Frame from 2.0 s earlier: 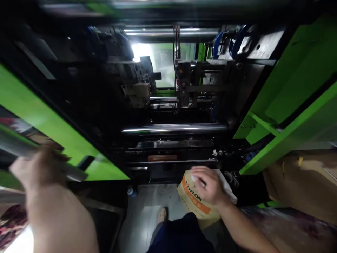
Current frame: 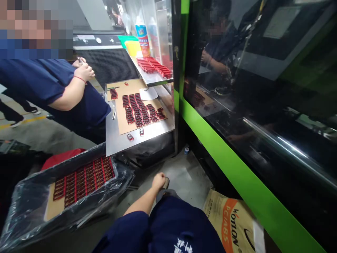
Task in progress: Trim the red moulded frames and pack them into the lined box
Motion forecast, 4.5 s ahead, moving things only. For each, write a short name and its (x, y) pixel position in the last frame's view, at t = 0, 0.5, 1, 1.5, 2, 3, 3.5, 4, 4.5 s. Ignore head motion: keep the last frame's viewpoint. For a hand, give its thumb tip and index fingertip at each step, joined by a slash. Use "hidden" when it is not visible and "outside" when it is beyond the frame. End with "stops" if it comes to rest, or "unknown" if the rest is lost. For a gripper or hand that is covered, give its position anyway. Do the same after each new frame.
red and black moulded frame: (142, 131) (142, 131) (142, 131) (143, 132) (136, 115) (115, 110) (116, 112) (117, 113) (119, 114)
left hand: (168, 176)/(166, 176) (134, 139)/(129, 133) (141, 138)/(142, 131) (143, 137)/(146, 132) (141, 119)/(139, 118) (119, 119)/(117, 110) (122, 124)/(115, 109) (122, 123)/(117, 112) (125, 124)/(121, 114)

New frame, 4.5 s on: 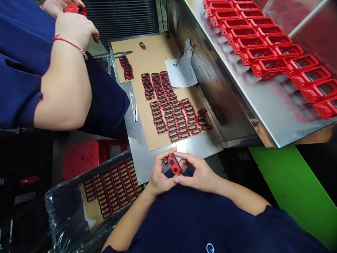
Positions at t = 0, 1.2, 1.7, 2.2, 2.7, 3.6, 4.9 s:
red and black moulded frame: (174, 165) (177, 164) (181, 163) (184, 163) (183, 165) (163, 140) (163, 140)
red and black moulded frame: (165, 158) (165, 158) (165, 158) (165, 158) (165, 158) (165, 158) (176, 161)
left hand: (182, 178)/(170, 153) (179, 167)/(171, 148) (177, 169)/(179, 160) (180, 172)/(179, 169) (184, 175)/(180, 169) (164, 143)/(154, 140) (182, 172)/(174, 150)
right hand: (174, 180)/(172, 155) (187, 158)/(176, 156) (190, 155)/(179, 151) (189, 150)/(182, 154) (185, 153)/(180, 156) (191, 151)/(192, 153) (183, 173)/(180, 151)

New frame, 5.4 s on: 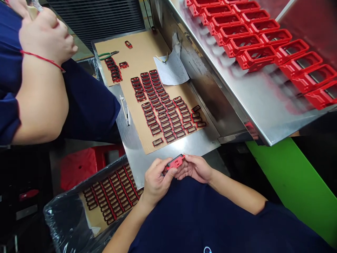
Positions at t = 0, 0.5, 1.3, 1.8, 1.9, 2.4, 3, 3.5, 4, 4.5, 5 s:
red and black moulded frame: (175, 163) (179, 164) (182, 165) (181, 169) (180, 168) (159, 149) (159, 146) stops
left hand: (176, 169)/(173, 158) (179, 172)/(175, 162) (177, 175)/(183, 166) (186, 181)/(176, 154) (184, 177)/(173, 154) (163, 149)/(155, 147) (159, 150)/(157, 146) (158, 147)/(155, 140) (159, 146)/(155, 139) (162, 162)/(165, 163) (157, 160)/(160, 155)
right hand: (184, 155)/(176, 165) (188, 158)/(178, 160) (186, 156)/(178, 161) (183, 158)/(173, 167) (181, 157)/(170, 163) (189, 152)/(189, 152) (191, 149)/(190, 151) (190, 149)/(189, 151) (190, 149)/(189, 151) (190, 149)/(189, 151) (188, 151)/(189, 153)

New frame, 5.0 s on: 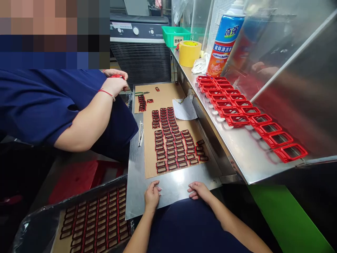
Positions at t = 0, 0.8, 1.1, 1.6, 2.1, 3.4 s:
left hand: (156, 187)/(159, 182) (160, 189)/(162, 189) (163, 192)/(165, 192) (164, 195)/(165, 194) (163, 194)/(165, 193) (160, 191)/(165, 191)
right hand: (188, 185)/(189, 187) (192, 187)/(192, 185) (193, 182)/(192, 183) (192, 178)/(191, 181) (192, 178)/(191, 181) (196, 176)/(193, 178)

